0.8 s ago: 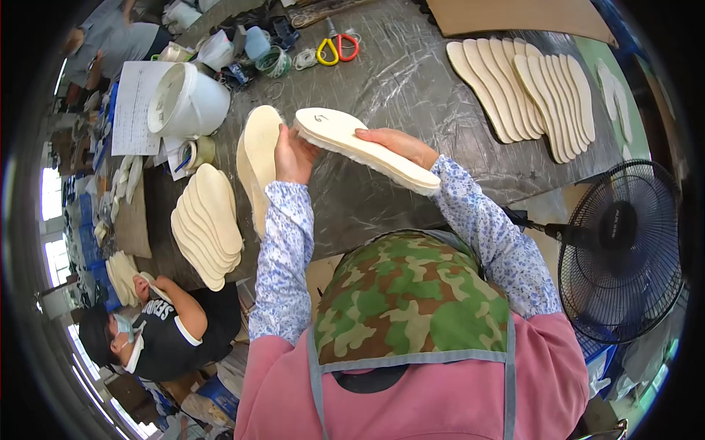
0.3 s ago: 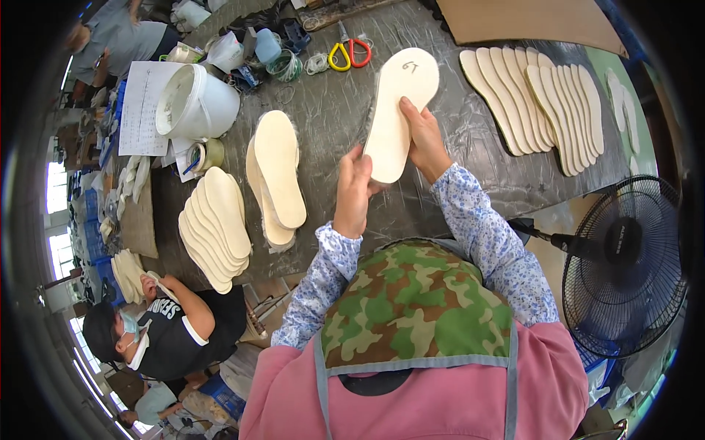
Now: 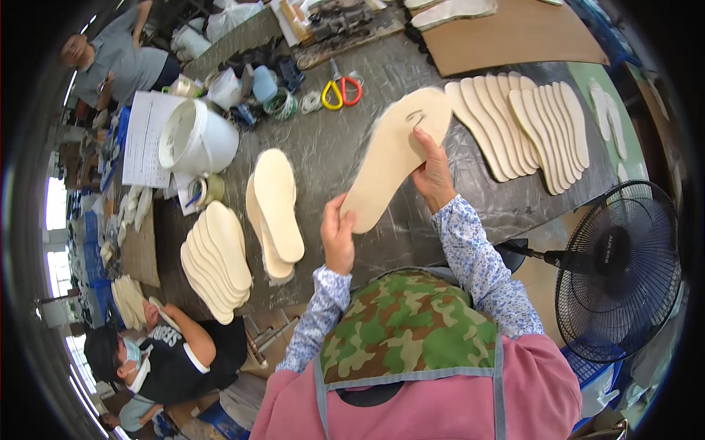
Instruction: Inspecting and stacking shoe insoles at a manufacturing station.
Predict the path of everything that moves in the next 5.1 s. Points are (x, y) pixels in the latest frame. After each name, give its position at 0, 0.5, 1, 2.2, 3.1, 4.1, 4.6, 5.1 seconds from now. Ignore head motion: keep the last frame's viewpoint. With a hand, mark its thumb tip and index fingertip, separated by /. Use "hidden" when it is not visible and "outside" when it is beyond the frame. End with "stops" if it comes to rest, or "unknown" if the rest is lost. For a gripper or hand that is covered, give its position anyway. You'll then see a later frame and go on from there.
cream insole marked 6T with fleece backing: (391, 159) (379, 154) (355, 177) (289, 200) (295, 205) stops
white fleece insole liner: (454, 11) (454, 11) (454, 11) (454, 11) (429, 8) (395, 189) (393, 184) (391, 184)
left hand: (349, 211)/(346, 196) (337, 176)/(323, 151) (332, 139)/(349, 142) (306, 212)/(301, 191) (396, 149)/(393, 130) (345, 228)/(341, 211) (335, 215)/(329, 202) (336, 222)/(331, 212)
right hand: (416, 130)/(408, 124) (385, 142)/(383, 123) (382, 114)/(370, 97) (504, 15)/(503, 13) outside (451, 163)/(452, 156) (465, 159)/(464, 156) (492, 138)/(494, 140)

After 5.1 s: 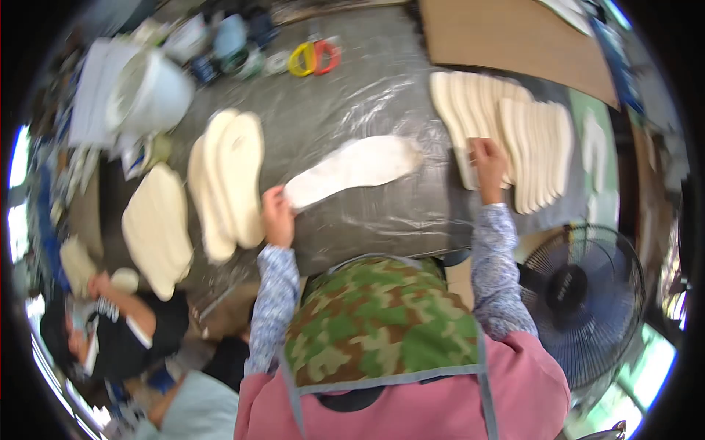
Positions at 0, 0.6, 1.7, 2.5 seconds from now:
plain cream insole: (563, 148) (568, 146) (636, 157) (385, 191)
left hand: (287, 198)/(284, 186) (286, 219)/(273, 198) (309, 231)/(316, 220) (320, 237)/(323, 215)
right hand: (474, 143)/(474, 145) (557, 170)/(560, 167) (628, 163)/(626, 173) (429, 181)/(424, 168)

